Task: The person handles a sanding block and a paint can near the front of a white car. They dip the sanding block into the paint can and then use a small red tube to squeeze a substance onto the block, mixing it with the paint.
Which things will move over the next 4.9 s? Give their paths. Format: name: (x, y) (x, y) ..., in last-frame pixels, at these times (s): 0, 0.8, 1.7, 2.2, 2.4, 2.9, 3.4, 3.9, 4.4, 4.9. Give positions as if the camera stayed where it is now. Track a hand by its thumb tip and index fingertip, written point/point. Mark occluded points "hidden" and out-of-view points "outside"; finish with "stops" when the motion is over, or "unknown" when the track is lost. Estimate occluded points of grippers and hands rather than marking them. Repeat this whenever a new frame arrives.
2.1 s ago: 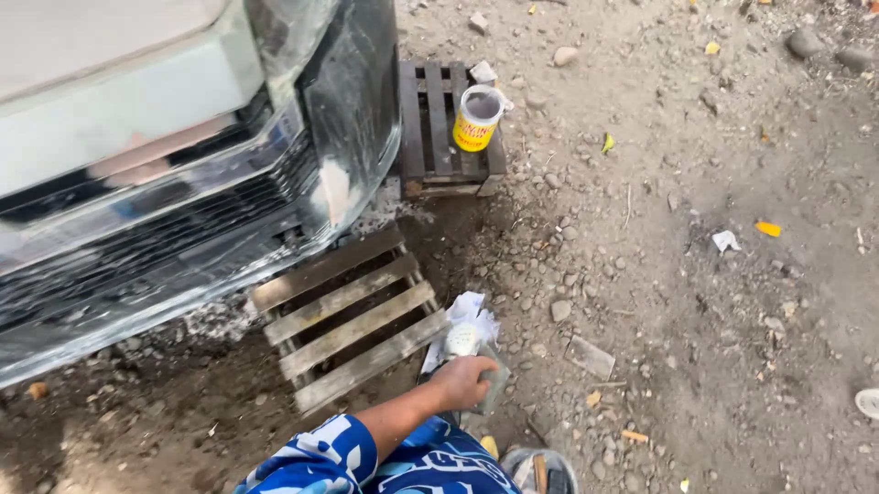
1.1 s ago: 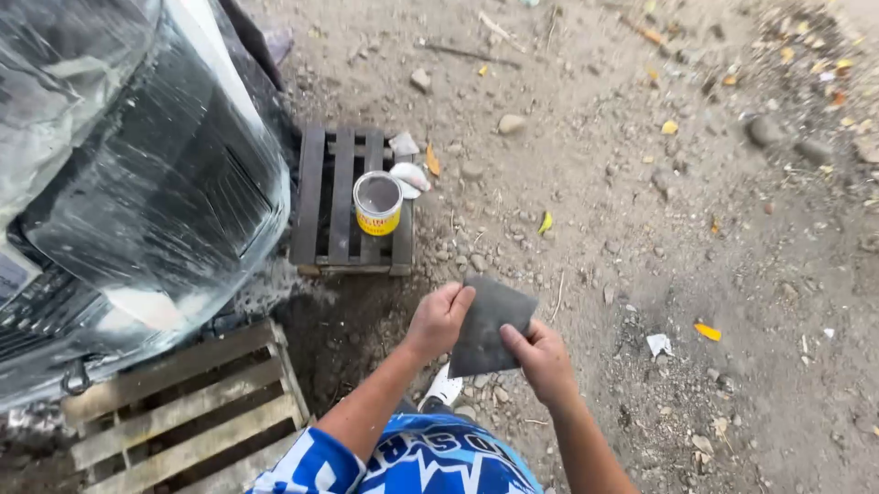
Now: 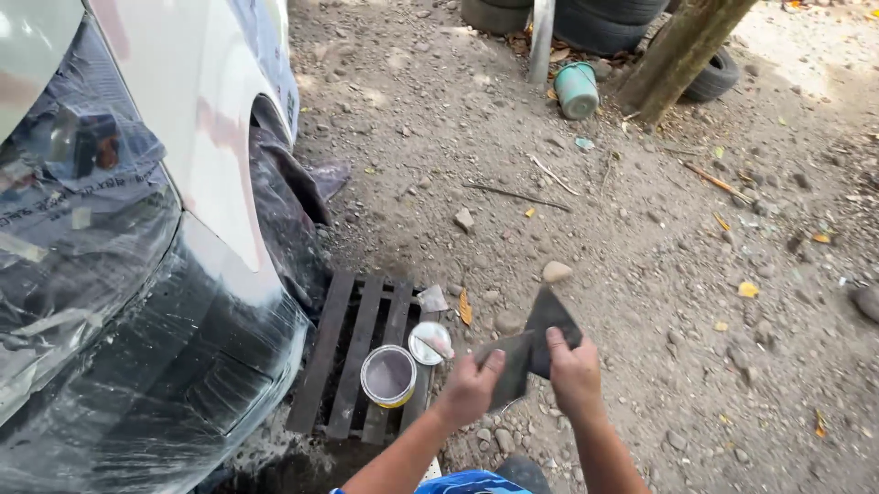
larger gray metal spreader: (505, 370) (499, 291) (404, 330) (427, 425) hidden hidden hidden hidden (365, 438) (349, 416)
smaller gray metal spreader: (551, 327) (500, 337) (412, 363) (415, 300) (409, 394) (410, 443) (410, 466) (432, 364) (391, 371) (396, 367)
left hand: (500, 352)/(502, 336) (453, 277)/(497, 255) (378, 335)/(395, 305) (412, 415)/(418, 390) (361, 409)/(360, 382) (326, 421)/(322, 402) (354, 440)/(347, 426) (340, 441)/(342, 456) (390, 429)/(396, 408) (369, 439)/(367, 407)
right hand: (547, 335)/(535, 334) (503, 356)/(494, 311) (426, 362)/(408, 331) (417, 301)/(419, 292) (413, 375)/(401, 341) (400, 434)/(391, 414) (396, 449)/(415, 439) (450, 351)/(436, 354) (421, 381)/(413, 385) (421, 371)/(409, 353)

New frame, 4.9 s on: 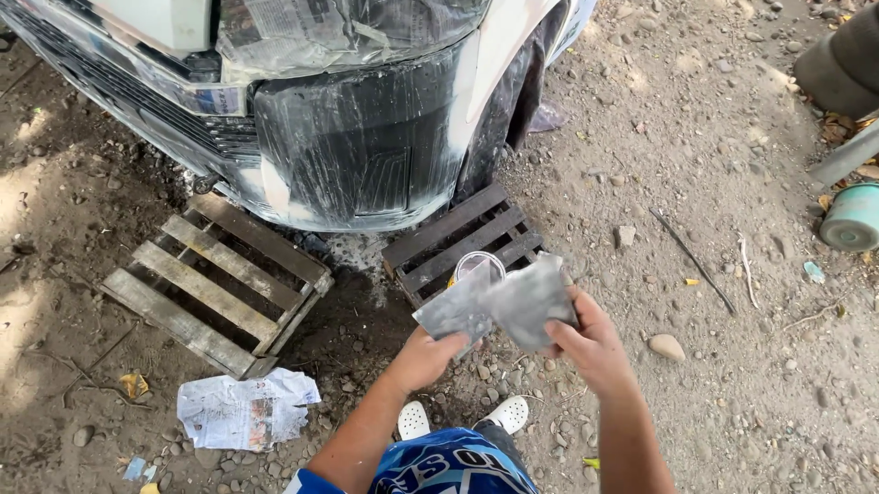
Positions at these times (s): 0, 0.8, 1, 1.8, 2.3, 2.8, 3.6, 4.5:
larger gray metal spreader: (457, 310) (464, 340) (466, 353) (461, 343) (454, 312) (464, 332) (499, 336) (471, 356)
smaller gray metal spreader: (532, 301) (491, 334) (492, 332) (492, 333) (490, 318) (519, 409) (543, 416) (529, 426)
left hand: (463, 337)/(472, 314) (488, 383)/(492, 320) (493, 392)/(497, 330) (480, 390)/(477, 295) (489, 362)/(430, 273) (452, 326)/(465, 329) (408, 345)/(412, 349) (423, 356)/(424, 362)
right hand: (552, 317)/(548, 298) (473, 341)/(496, 301) (477, 343)/(494, 306) (475, 347)/(489, 307) (513, 325)/(509, 307) (499, 335)/(494, 343) (529, 349)/(533, 365) (500, 359)/(517, 379)

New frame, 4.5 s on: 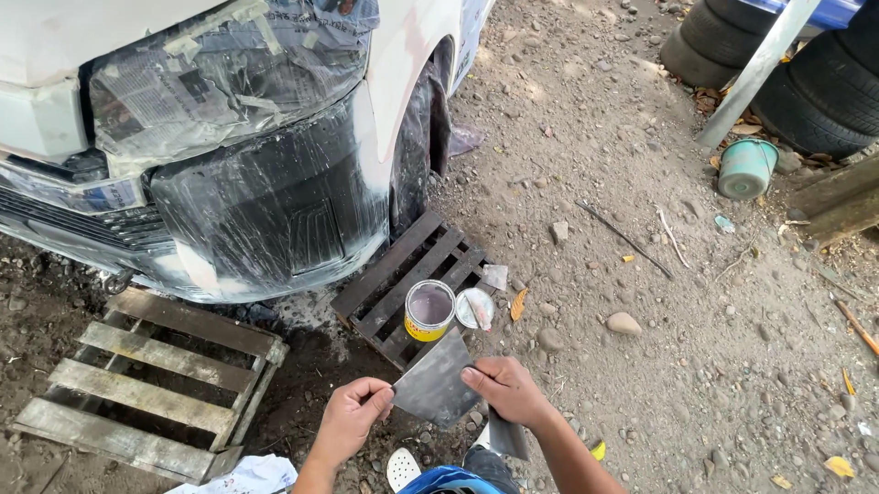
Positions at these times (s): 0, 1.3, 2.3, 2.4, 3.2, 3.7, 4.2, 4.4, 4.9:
yellow paint can: (429, 310) (429, 310) (429, 310) (429, 310) (429, 310) (429, 310) (429, 310) (454, 296) (466, 282)
larger gray metal spreader: (437, 380) (439, 345) (450, 313) (437, 307) (416, 369) (408, 393) (406, 315) (423, 287) (448, 273)
smaller gray metal spreader: (505, 434) (460, 391) (474, 362) (477, 350) (531, 311) (497, 300) (495, 276) (491, 287) (525, 281)
left hand: (390, 393)/(393, 398) (435, 358)/(428, 370) (436, 322)/(439, 332) (420, 318)/(432, 328) (411, 490)/outside (450, 410)/(421, 404) (433, 343)/(413, 323) (452, 331)/(426, 297) (482, 309)/(450, 281)
right hand: (464, 375)/(484, 390) (460, 369)/(459, 354) (479, 350)/(480, 335) (487, 341)/(485, 331) (549, 310)/(549, 288) (505, 293)/(501, 291) (502, 278)/(498, 264) (500, 284)/(495, 274) (532, 275)/(526, 270)

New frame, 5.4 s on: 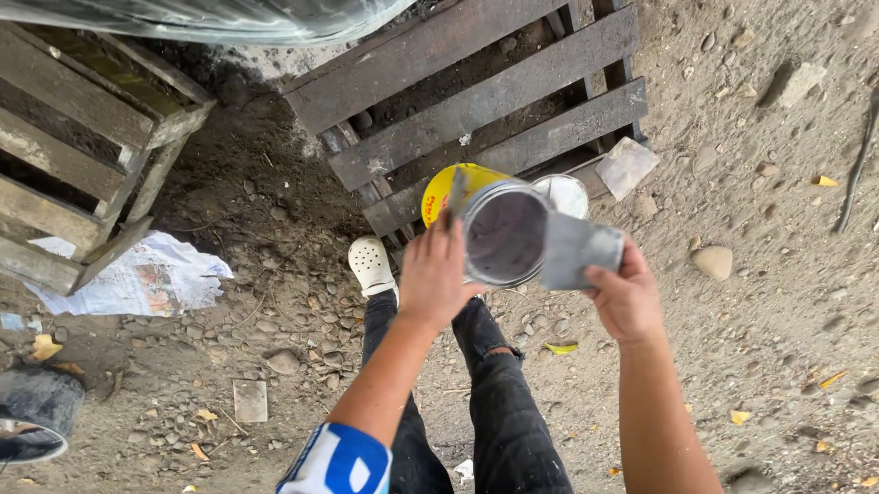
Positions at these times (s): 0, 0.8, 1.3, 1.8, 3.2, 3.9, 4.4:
yellow paint can: (490, 224) (489, 214) (481, 202) (477, 203) hidden hidden hidden
larger gray metal spreader: (455, 196) (422, 200) (420, 196) (413, 198) (341, 271) (376, 253) (457, 341)
smaller gray metal spreader: (580, 252) (465, 236) hidden hidden (514, 290) (548, 388) outside
left hand: (489, 288)/(457, 213) (456, 285)/(424, 216) (458, 284)/(423, 215) (456, 286)/(418, 215) (332, 295)/(322, 271) (332, 253)/(352, 246) (416, 314)/(457, 312)
right hand: (596, 267)/(607, 230) (481, 260)/(469, 232) (448, 210)/(457, 200) (437, 217)/(448, 196) (545, 321)/(537, 297) (578, 433)/(583, 413) outside

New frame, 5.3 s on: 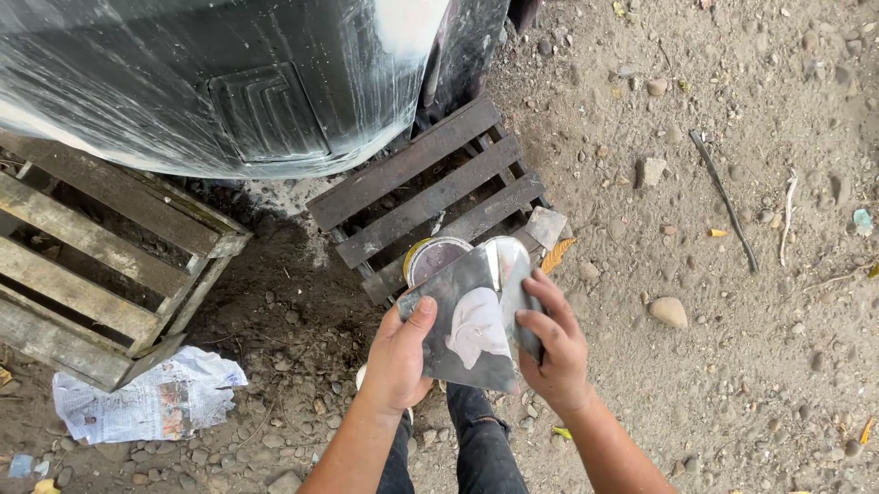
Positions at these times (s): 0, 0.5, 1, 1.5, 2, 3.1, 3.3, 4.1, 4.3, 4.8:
larger gray metal spreader: (460, 322) (462, 325) (455, 295) (455, 292) hidden (458, 310) (460, 305) (482, 319) (474, 303) (446, 293)
smaller gray metal spreader: (521, 302) (518, 302) (527, 340) (522, 341) (493, 322) (547, 325) (523, 332) (491, 266) (479, 249) (445, 246)
left hand: (427, 300)/(444, 284) (429, 296)/(449, 284) (414, 280)/(435, 267) (402, 294)/(428, 267) (466, 329)/(473, 293) (417, 293)/(435, 288) (424, 293)/(441, 281) (465, 302)/(473, 304) (450, 291)/(460, 285) (421, 285)/(431, 278)
right hand: (515, 327)/(521, 315) (498, 329)/(513, 314) (521, 369)/(547, 328) (510, 351)/(495, 319) (478, 379)/(472, 340) (582, 369)/(582, 320) (560, 376)/(542, 331) (534, 287)/(526, 281) (527, 280)/(533, 280) (537, 286)/(538, 287)

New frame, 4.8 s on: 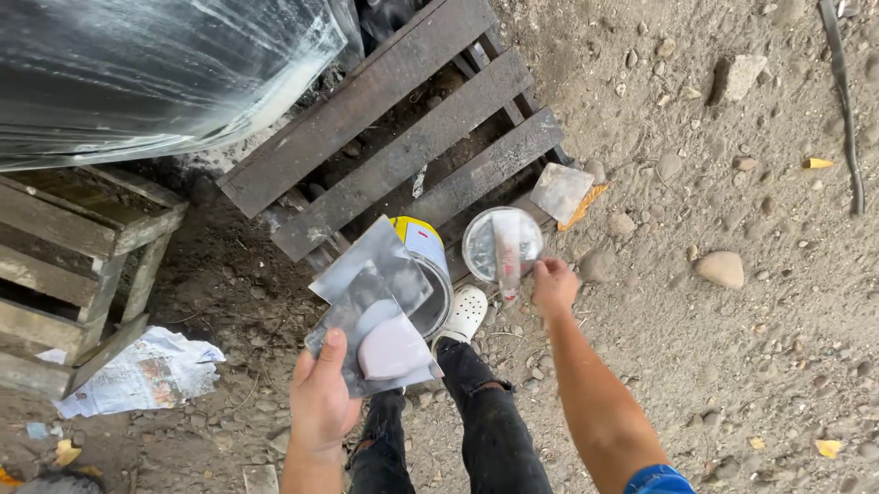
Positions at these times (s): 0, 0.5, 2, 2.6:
larger gray metal spreader: (375, 333) (315, 358) (342, 383) (361, 377)
smaller gray metal spreader: (375, 263) (309, 279) (357, 311) (448, 298)
round metal can lid: (501, 244) (505, 276) (354, 311) (354, 311)
small tube with red cap: (507, 255) (501, 281) (452, 302) (502, 283)
left hand: (333, 331)/(357, 309) (267, 362)/(291, 329) (300, 370)/(329, 355) (327, 353)/(363, 341)
right hand: (539, 261)/(542, 260) (560, 291)/(560, 288) (454, 307)/(447, 278) (484, 306)/(489, 287)

